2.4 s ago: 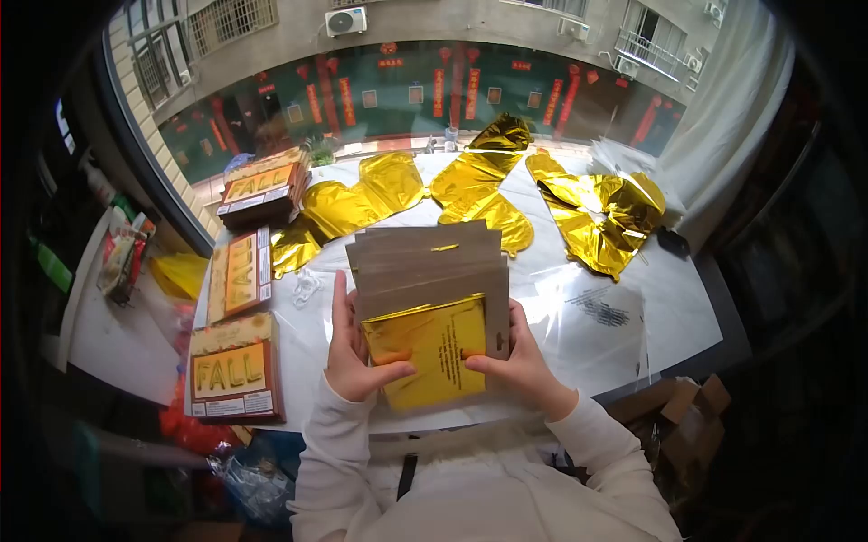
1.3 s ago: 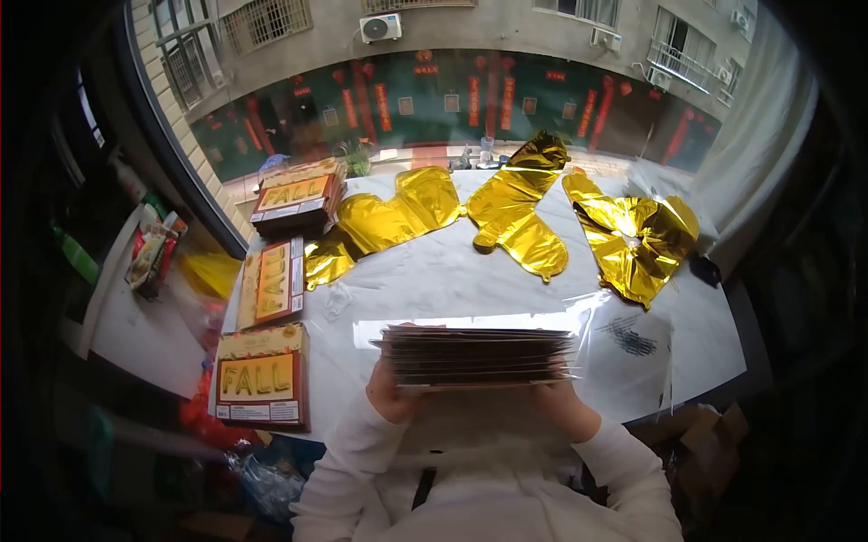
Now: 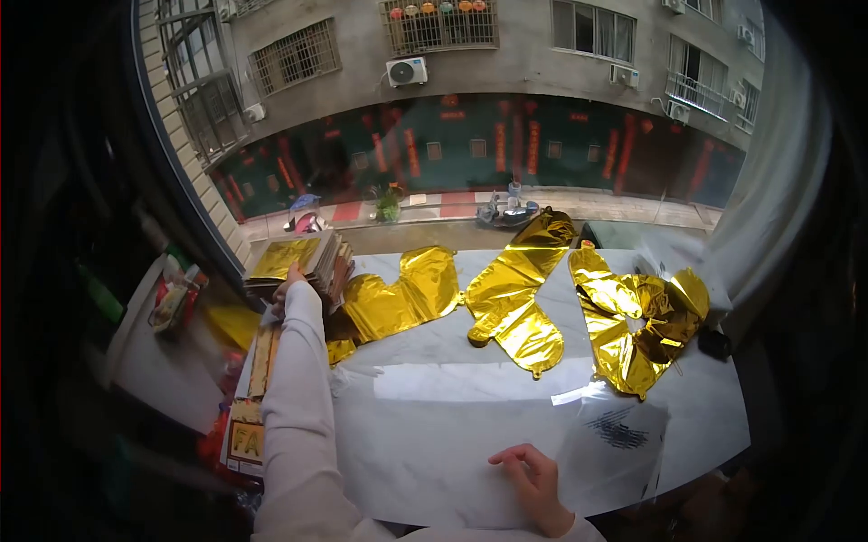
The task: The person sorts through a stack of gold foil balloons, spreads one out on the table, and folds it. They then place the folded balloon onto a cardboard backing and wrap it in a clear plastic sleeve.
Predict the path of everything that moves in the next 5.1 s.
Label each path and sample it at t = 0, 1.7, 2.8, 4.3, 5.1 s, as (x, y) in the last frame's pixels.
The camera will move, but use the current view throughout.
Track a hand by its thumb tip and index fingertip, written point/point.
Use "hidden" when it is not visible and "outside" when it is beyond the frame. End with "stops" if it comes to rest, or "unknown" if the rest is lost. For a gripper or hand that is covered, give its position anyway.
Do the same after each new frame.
gold foil letter A balloon: (633, 329) (633, 329) (633, 319) (627, 327) (758, 304)
clear plastic sleeves with black print: (613, 436) (591, 434) (585, 457) (599, 446) (599, 446)
left hand: (298, 261)/(291, 299) outside (544, 494)/(566, 465) (608, 409)/(611, 355) (606, 403)/(608, 372)
right hand: (504, 458)/(497, 460) (573, 486)/(592, 448) (584, 367)/(608, 354) (612, 341)/(615, 337) (825, 251)/(823, 255)

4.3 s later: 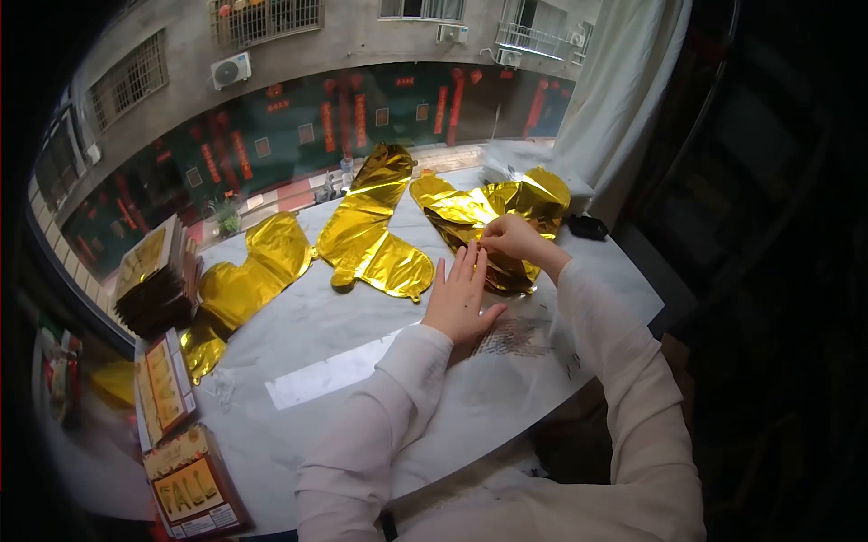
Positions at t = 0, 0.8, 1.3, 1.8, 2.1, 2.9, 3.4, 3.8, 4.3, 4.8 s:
gold foil letter A balloon: (491, 230) (620, 185) (617, 116) (399, 309) (407, 384) (376, 390) (376, 386) (378, 374) stops
pile of gold foil letter A balloons: hidden (506, 232) (507, 234) (489, 247) (489, 247) (491, 234) (497, 229) stops
left hand: (504, 305)/(485, 252) (499, 302)/(489, 274) (498, 261)/(480, 280) (294, 287)/(325, 282) (374, 430)/(362, 390) (410, 513)/(402, 460) (409, 511)/(394, 452) (407, 468)/(394, 402) (346, 328)/(336, 298) (344, 314)/(333, 277)
right hand: (481, 245)/(482, 241) (683, 124)/(681, 129) (583, 110)/(587, 105) (478, 390)/(485, 377) (499, 421)/(482, 401) (516, 229)/(499, 218) (517, 93)/(522, 88) (353, 296)/(346, 280) (345, 283)/(348, 282) (348, 264)/(347, 264)

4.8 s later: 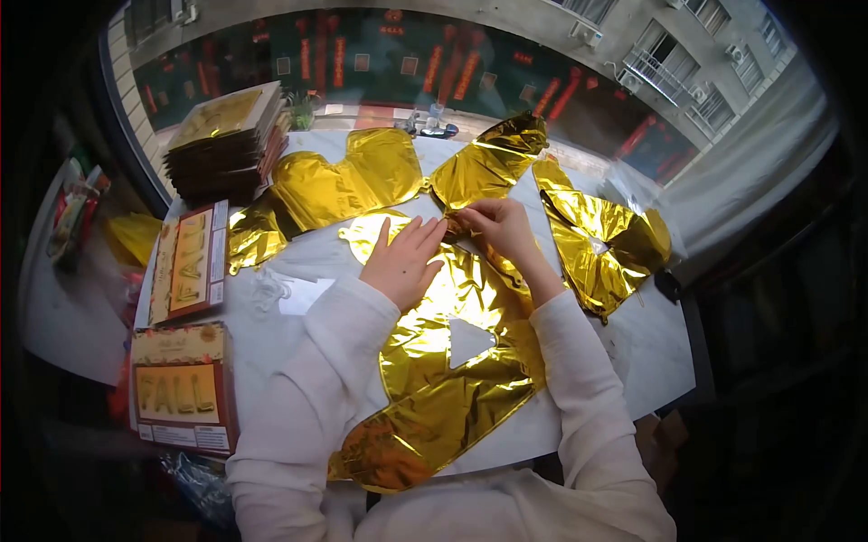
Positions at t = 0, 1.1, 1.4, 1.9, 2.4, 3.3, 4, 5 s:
gold foil letter A balloon: (445, 346) (443, 345) (443, 345) (444, 345) (444, 347) (438, 279) stops
gold foil letter L balloon: (477, 176) (482, 176) (481, 177) (483, 178) (641, 178) (632, 261) (371, 158) (424, 364)
left hand: (437, 265)/(441, 222) (439, 266)/(437, 220) (441, 266)/(444, 219) (439, 267)/(441, 234) (438, 267)/(440, 235) (493, 283)/(507, 231) (188, 245)/(211, 100) (333, 305)/(347, 306)
right hand: (460, 215)/(458, 215) (453, 235)/(455, 225) (454, 226)/(462, 223) (478, 201)/(470, 204) (703, 218)/(689, 192) (666, 183)/(628, 144) (530, 245)/(519, 224) (543, 373)/(538, 365)

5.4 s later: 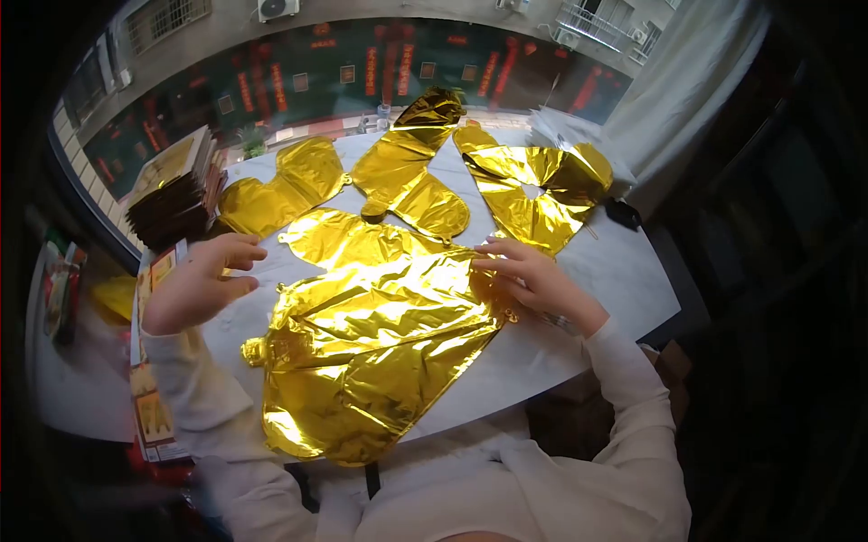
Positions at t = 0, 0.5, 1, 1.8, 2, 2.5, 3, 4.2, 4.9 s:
gold foil letter L balloon: (373, 332) (379, 329) (374, 328) (392, 326) stops
white curtain: (681, 95) (681, 95) (681, 95) (681, 95) (681, 95) (672, 76) (618, 66) (584, 61) (595, 61)
left hand: (252, 286)/(261, 258) (334, 318)/(336, 285) (339, 341)/(338, 295) (324, 314)/(326, 279) (321, 308)/(325, 279) (335, 308)/(326, 283) (339, 324)/(325, 282) stops
right hand: (494, 281)/(481, 264) (485, 303)/(475, 280) (490, 303)/(488, 281) (618, 143)/(617, 137) (655, 141)/(655, 151) (636, 113)/(629, 121) (535, 59)/(532, 60) (543, 161)/(536, 150) (611, 161)/(602, 151)

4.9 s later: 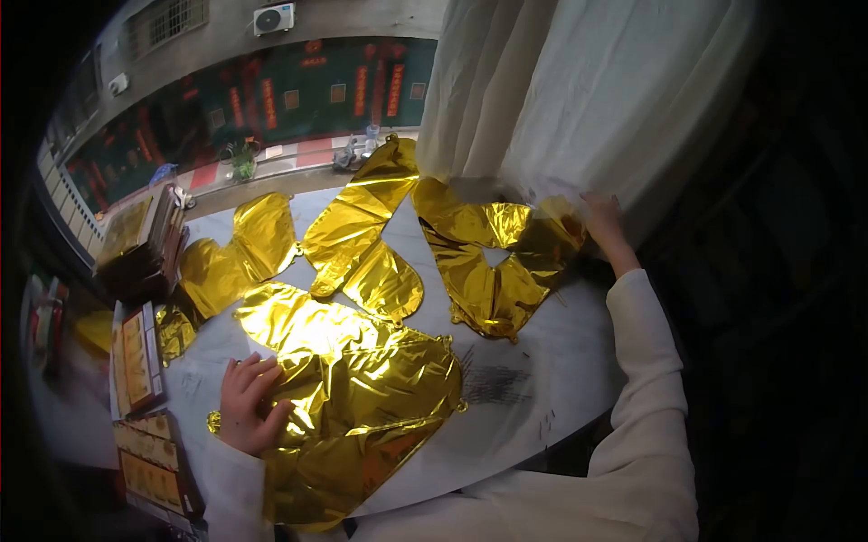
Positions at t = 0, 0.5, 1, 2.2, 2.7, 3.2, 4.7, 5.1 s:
gold foil letter A balloon: (332, 331) (332, 331) (332, 331) (332, 331) (332, 331) (332, 331) (310, 322) (333, 333)
gold foil letter L balloon: (346, 400) (346, 400) (346, 400) (331, 404) (330, 403) (328, 396) (317, 407) (328, 422)
pile of gold foil letter A balloons: (496, 257) (496, 257) (474, 265) (502, 255) stops
white curtain: (576, 102) (565, 119) stops
left hand: (289, 408)/(277, 372) (285, 403)/(276, 371) (283, 400)/(276, 376) (263, 390)/(264, 377) (253, 403)/(260, 377) (294, 473)/(281, 403) (284, 512)/(288, 491) (311, 532)/(318, 510)
right hand: (588, 215)/(579, 202) (544, 269)/(565, 264) (500, 258)/(474, 244) (424, 397)/(407, 372) (341, 319)/(348, 303) (326, 294)/(331, 284) (327, 386)/(313, 359) (344, 418)/(321, 382)

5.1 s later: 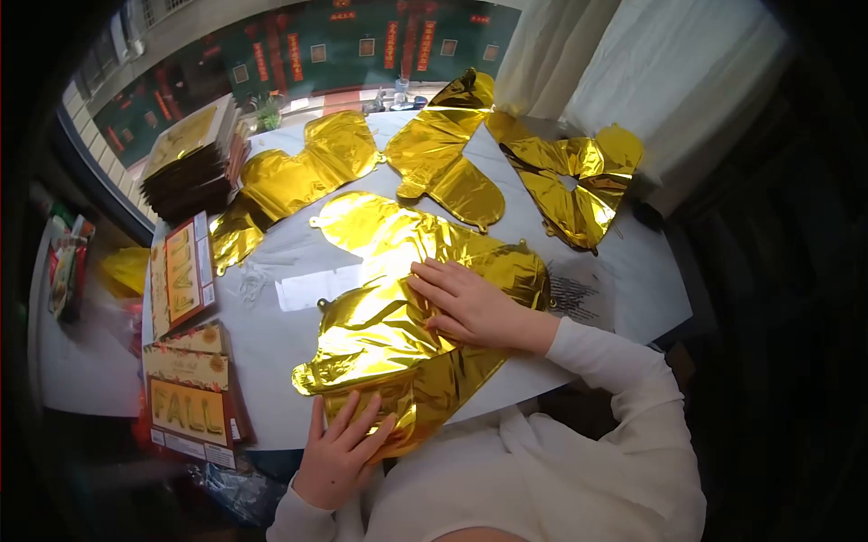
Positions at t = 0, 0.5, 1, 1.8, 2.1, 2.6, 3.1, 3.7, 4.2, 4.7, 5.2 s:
clear plastic sleeves with black print: (570, 298) (574, 300) (579, 302) (579, 307) (581, 308) (588, 314) (619, 274) (636, 270) stops
left hand: (380, 453)/(394, 422) (333, 431)/(349, 390) (328, 439)/(347, 390) (336, 452)/(337, 401) unknown
right hand: (431, 317)/(413, 277) (557, 281)/(544, 263) (579, 329)/(581, 292) (588, 292)/(613, 265) (586, 293)/(605, 263) (585, 296)/(592, 279) (633, 267)/(634, 256) (625, 234)/(634, 208) (504, 331)/(498, 286) (526, 330)/(531, 288) (544, 322)/(543, 304)

